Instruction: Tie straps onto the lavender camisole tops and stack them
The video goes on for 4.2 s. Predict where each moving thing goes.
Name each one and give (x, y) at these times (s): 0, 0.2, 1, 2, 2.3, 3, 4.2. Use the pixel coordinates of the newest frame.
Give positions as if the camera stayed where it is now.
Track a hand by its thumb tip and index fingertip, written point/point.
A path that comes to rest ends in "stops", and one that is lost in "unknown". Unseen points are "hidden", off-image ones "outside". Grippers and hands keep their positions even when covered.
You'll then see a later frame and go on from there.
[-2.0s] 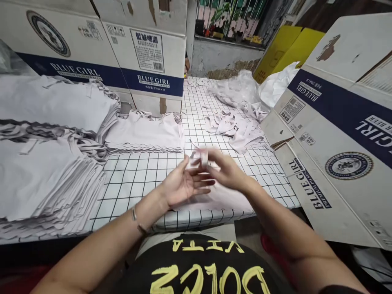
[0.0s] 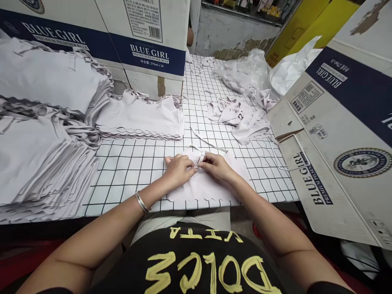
lavender camisole top with straps: (206, 183) (206, 184) (211, 180) (211, 175) (219, 181) (221, 187) (211, 184)
left hand: (197, 169)/(194, 171) (197, 169)/(193, 172) (191, 215)/(198, 188) (244, 177)/(245, 177) (238, 160)/(245, 161) (236, 142)/(241, 142) (219, 174)/(217, 175)
right hand: (199, 165)/(203, 166) (199, 165)/(204, 168) (208, 143)/(212, 138) (265, 125)/(275, 126) (257, 191)/(259, 183) (242, 191)/(235, 190) (230, 165)/(231, 165)

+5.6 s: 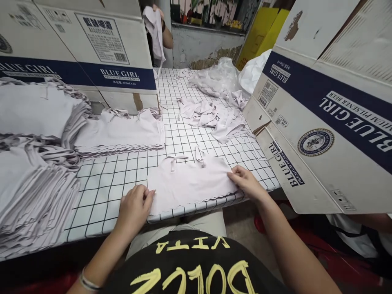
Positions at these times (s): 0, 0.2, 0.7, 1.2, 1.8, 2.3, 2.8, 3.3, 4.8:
lavender camisole top with straps: (191, 183) (202, 185) (171, 147) (131, 126) (136, 130) (118, 132) stops
lavender camisole top with straps: hidden hidden hidden hidden hidden (198, 106) (225, 136) (218, 130) (201, 169)
left hand: (152, 192)/(145, 199) (164, 194)/(154, 188) (113, 142)/(112, 136) (105, 134)/(107, 127) (117, 130)/(116, 132) (171, 122)/(170, 122) (223, 134)/(215, 122) (181, 122)/(183, 120) (229, 195)/(229, 196)
right hand: (228, 175)/(235, 177) (236, 172)/(239, 166) (218, 128)/(220, 124) (154, 128)/(155, 126) (172, 123)/(174, 123) (205, 92)/(204, 95) (229, 83)/(232, 85) (267, 126)/(266, 120) (216, 200)/(216, 201)

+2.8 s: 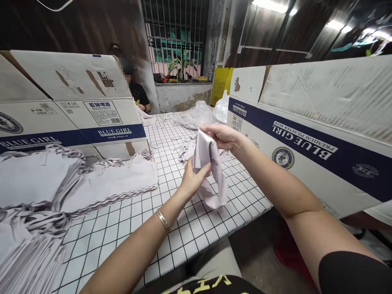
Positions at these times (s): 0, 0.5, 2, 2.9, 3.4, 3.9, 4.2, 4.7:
lavender camisole top with straps: (209, 167) (205, 162) (196, 204) (189, 221) (189, 221) (185, 230) (181, 232) (183, 227)
left hand: (207, 166)/(199, 156) (170, 161)/(172, 159) (226, 227)/(227, 228) (147, 237)/(147, 233) (178, 250)/(178, 224) (166, 206)/(175, 205) (163, 202)/(171, 201) (167, 209)/(162, 213)
right hand: (201, 130)/(203, 130) (242, 151)/(240, 147) (215, 235)/(216, 237) (214, 200)/(222, 204) (167, 183)/(165, 182) (177, 217)/(182, 220) (170, 235)/(169, 241) (185, 198)/(183, 199)

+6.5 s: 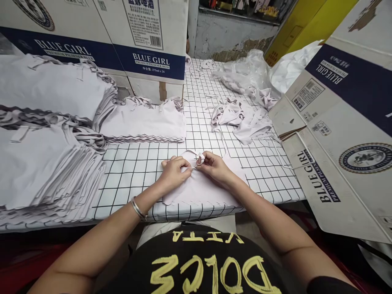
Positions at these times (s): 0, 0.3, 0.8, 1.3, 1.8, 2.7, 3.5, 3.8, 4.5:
left hand: (192, 169)/(190, 172) (192, 169)/(190, 172) (191, 168)/(189, 171) (191, 169)/(189, 172) (188, 202)/(198, 182) (213, 145)/(213, 147) (231, 132)/(229, 128) (235, 102)/(235, 92) (223, 160)/(226, 154)
right hand: (196, 167)/(200, 163) (195, 168)/(200, 164) (195, 165)/(201, 162) (192, 167)/(198, 163) (182, 144)/(188, 137) (257, 167)/(256, 170) (214, 184)/(212, 168) (216, 185)/(214, 169) (259, 161)/(262, 163)

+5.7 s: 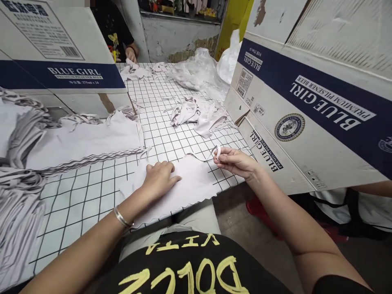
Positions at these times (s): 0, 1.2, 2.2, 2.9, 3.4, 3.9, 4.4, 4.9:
lavender camisole top with straps: (178, 188) (169, 190) (167, 190) (123, 135) (99, 132) (103, 136) (87, 140) (87, 140)
lavender camisole top with straps: hidden hidden hidden hidden hidden hidden (182, 116) (201, 164)
left hand: (180, 175)/(174, 173) (181, 174)/(180, 178) (134, 203)/(122, 206) (38, 125)/(38, 121) (67, 134)/(62, 130) (93, 139)/(86, 131) (160, 137)/(164, 129) (193, 151)/(199, 145)
right hand: (218, 158)/(217, 154) (184, 170)/(184, 169) (204, 176)/(214, 177) (175, 105)/(178, 102) (123, 131)/(130, 129) (121, 150)/(120, 138) (186, 116)/(193, 116) (220, 167)/(226, 161)

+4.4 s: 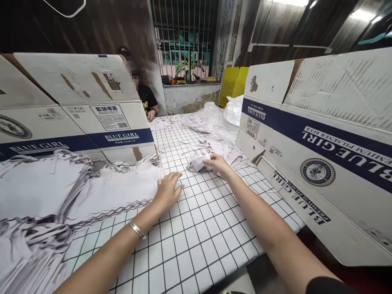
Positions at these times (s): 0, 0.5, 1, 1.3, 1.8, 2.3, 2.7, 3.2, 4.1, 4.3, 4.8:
lavender camisole top with straps: (200, 162) (227, 216) (234, 208) (234, 221) (229, 221) (225, 184) (214, 158) (223, 236) (218, 241) (221, 239) (217, 242)
left hand: (182, 184)/(184, 176) (216, 200)/(220, 191) (219, 188)/(217, 182) (228, 219)/(219, 203) (235, 194)/(235, 197) (190, 166)/(191, 164) (174, 161)/(177, 159) (184, 258)/(183, 262) (205, 202)/(195, 198) (197, 197)/(190, 193) (195, 200)/(198, 206)
right hand: (204, 162)/(210, 161) (251, 222)/(255, 213) (256, 192)/(257, 184) (248, 230)/(251, 212) (245, 217)/(246, 207) (259, 184)/(258, 178) (250, 160)/(257, 155) (271, 250)/(262, 232) (195, 184)/(196, 189) (203, 164)/(202, 165) (206, 209)/(207, 209)

